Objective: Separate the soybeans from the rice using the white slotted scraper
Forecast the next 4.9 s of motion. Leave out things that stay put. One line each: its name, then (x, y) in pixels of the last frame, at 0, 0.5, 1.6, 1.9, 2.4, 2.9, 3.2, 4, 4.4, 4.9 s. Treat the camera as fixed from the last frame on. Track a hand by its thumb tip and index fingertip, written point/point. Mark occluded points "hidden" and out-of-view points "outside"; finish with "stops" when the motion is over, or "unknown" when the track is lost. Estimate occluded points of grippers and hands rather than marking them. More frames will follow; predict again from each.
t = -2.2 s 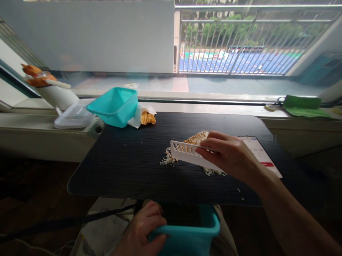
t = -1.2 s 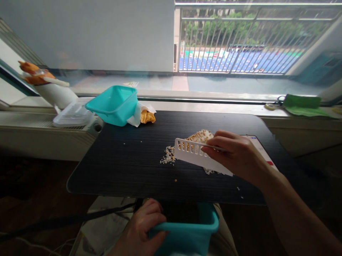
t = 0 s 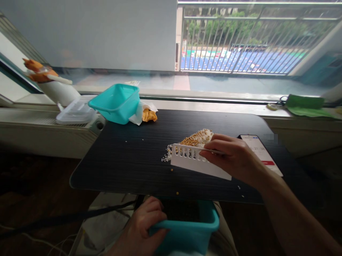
white slotted scraper: (200, 161) (211, 181) (205, 159) (207, 155) (207, 160) (192, 173) (180, 174) (202, 150) (209, 154) (204, 153)
teal plastic tub: (182, 225) (182, 225) (174, 224) (175, 224) (174, 222) (173, 223) (162, 221) (165, 221) (173, 222) (172, 222)
left hand: (161, 223)/(167, 231) (161, 222)/(167, 231) (154, 222)/(160, 229) (155, 221)/(160, 229) (155, 221)/(160, 228) (154, 221)/(157, 229) (147, 219)/(148, 227) (144, 221)/(148, 228) (153, 221)/(158, 229) (152, 220)/(158, 227)
right hand: (202, 152)/(205, 156) (215, 175)/(219, 180) (207, 147)/(212, 154) (209, 145)/(213, 151) (210, 149)/(215, 156) (196, 166)/(199, 170) (184, 170)/(187, 173) (204, 139)/(206, 143) (211, 141)/(214, 147) (207, 140)/(211, 145)

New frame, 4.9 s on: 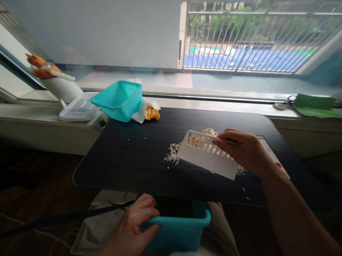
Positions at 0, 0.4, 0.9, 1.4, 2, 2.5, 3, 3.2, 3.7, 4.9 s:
white slotted scraper: (209, 154) (213, 161) (191, 166) (165, 178) (203, 150) (202, 149) (203, 150) (202, 152) (194, 149) (189, 183)
teal plastic tub: (175, 222) (174, 221) (169, 221) (142, 217) (171, 221) stops
left hand: (155, 219)/(160, 227) (153, 218)/(159, 227) (148, 219)/(152, 227) (125, 216)/(127, 221) (150, 221)/(155, 228) (150, 218)/(156, 226) (151, 219)/(156, 226) (150, 218)/(156, 225) (151, 217)/(155, 226) (153, 219)/(156, 228)
right hand: (212, 140)/(217, 145) (216, 147)/(221, 153) (194, 155)/(199, 161) (169, 170)/(175, 174) (206, 138)/(208, 142) (206, 136)/(207, 141) (206, 136)/(209, 142) (204, 137)/(210, 144) (195, 134)/(200, 140) (198, 181)/(200, 186)

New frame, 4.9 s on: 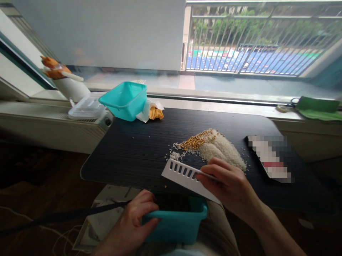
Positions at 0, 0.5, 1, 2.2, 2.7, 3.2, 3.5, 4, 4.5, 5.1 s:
white slotted scraper: (192, 179) (226, 149) (219, 150) (234, 174) (222, 200) (236, 175) (238, 180) (209, 177) (235, 172) (237, 181)
teal plastic tub: (173, 216) (184, 217) stops
left hand: (156, 214)/(158, 222) (167, 215)/(170, 223) (167, 215)/(171, 222) (169, 213)/(172, 221) stops
right hand: (201, 178)/(202, 182) (232, 144)/(233, 146) (223, 145)/(224, 148) (243, 172)/(245, 174) (235, 195)/(234, 198) (245, 171)/(247, 171) (247, 176)/(248, 177) (218, 179)/(217, 182) (246, 173)/(247, 174) (247, 178)/(248, 180)

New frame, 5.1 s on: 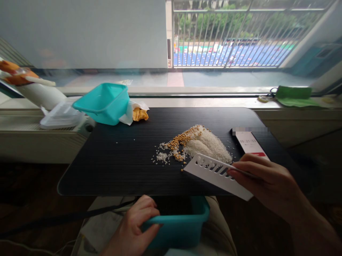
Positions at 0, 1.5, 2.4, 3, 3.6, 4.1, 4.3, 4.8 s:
white slotted scraper: (220, 176) (217, 167) (207, 177) (216, 164) (215, 163) (213, 166) (216, 164) (213, 168)
right hand: (230, 171)/(230, 173) (226, 164)/(227, 166) (219, 175)/(218, 179) (224, 160)/(225, 162) (222, 157)/(224, 160) (221, 161)/(223, 165) (224, 159)/(225, 161) (222, 162)/(223, 166)

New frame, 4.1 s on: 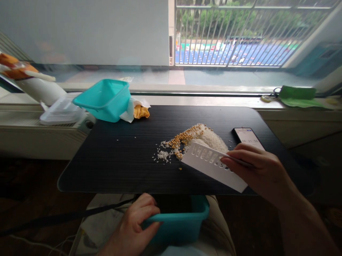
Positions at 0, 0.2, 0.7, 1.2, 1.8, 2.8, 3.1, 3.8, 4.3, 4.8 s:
white slotted scraper: (216, 166) (219, 163) (216, 167) (181, 183) (151, 182) (210, 162) (210, 164) (210, 165) (217, 184) (174, 181)
teal plastic tub: (174, 218) (174, 218) (174, 218) (174, 218) (150, 216) (179, 220) (179, 221) (179, 221) (178, 220) (145, 218)
left hand: (158, 215)/(160, 225) (158, 215)/(160, 226) (157, 216)/(160, 226) (155, 218)/(161, 224) (133, 216)/(136, 217) (158, 219)/(164, 227) (159, 219)/(163, 227) (159, 218)/(163, 226) (156, 218)/(162, 226) (127, 217)/(128, 224)
right hand: (224, 161)/(226, 164) (227, 159)/(228, 160) (225, 162)/(226, 166) (189, 183)/(192, 186) (157, 186)/(164, 189) (219, 161)/(221, 162) (218, 161)/(220, 163) (217, 162)/(219, 164) (228, 184)/(226, 185) (178, 180)/(180, 186)

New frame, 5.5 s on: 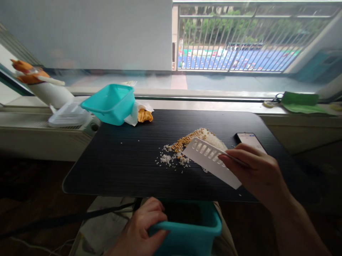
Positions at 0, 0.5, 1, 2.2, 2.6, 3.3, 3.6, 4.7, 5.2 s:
white slotted scraper: (213, 161) (213, 165) (207, 171) (195, 165) (199, 169) (191, 196) (216, 158) stops
teal plastic tub: (184, 227) (183, 226) (167, 223) (158, 222) (162, 223) (165, 224) (176, 222) stops
left hand: (160, 226)/(166, 234) (163, 224)/(167, 234) (149, 220)/(151, 230) (138, 221)/(141, 228) (143, 220)/(146, 229) (146, 220)/(149, 229) (157, 223)/(160, 230) stops
right hand: (222, 158)/(223, 161) (223, 163)/(224, 166) (217, 169)/(218, 172) (203, 164)/(205, 167) (208, 165)/(209, 169) (202, 190)/(202, 193) (222, 153)/(224, 157) (221, 150)/(223, 156) (219, 148)/(222, 155)

